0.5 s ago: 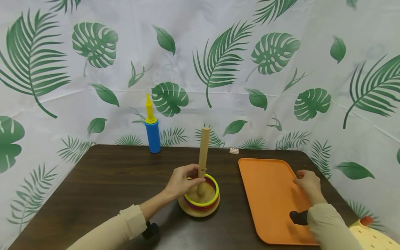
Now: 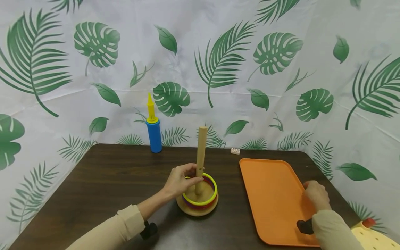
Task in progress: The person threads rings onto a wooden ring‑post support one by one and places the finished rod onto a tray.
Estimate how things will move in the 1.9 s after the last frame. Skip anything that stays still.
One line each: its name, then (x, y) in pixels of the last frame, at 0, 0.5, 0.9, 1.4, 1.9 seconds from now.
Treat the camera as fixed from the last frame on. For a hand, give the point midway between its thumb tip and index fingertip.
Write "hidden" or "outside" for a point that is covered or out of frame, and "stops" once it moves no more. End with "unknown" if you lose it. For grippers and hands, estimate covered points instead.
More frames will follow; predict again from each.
wooden ring post with stacked rings: (199, 186) (198, 182) (199, 177) stops
orange tray: (272, 196) (265, 196) (240, 193) (210, 191) (204, 191)
left hand: (205, 174) (205, 170) (205, 165) stops

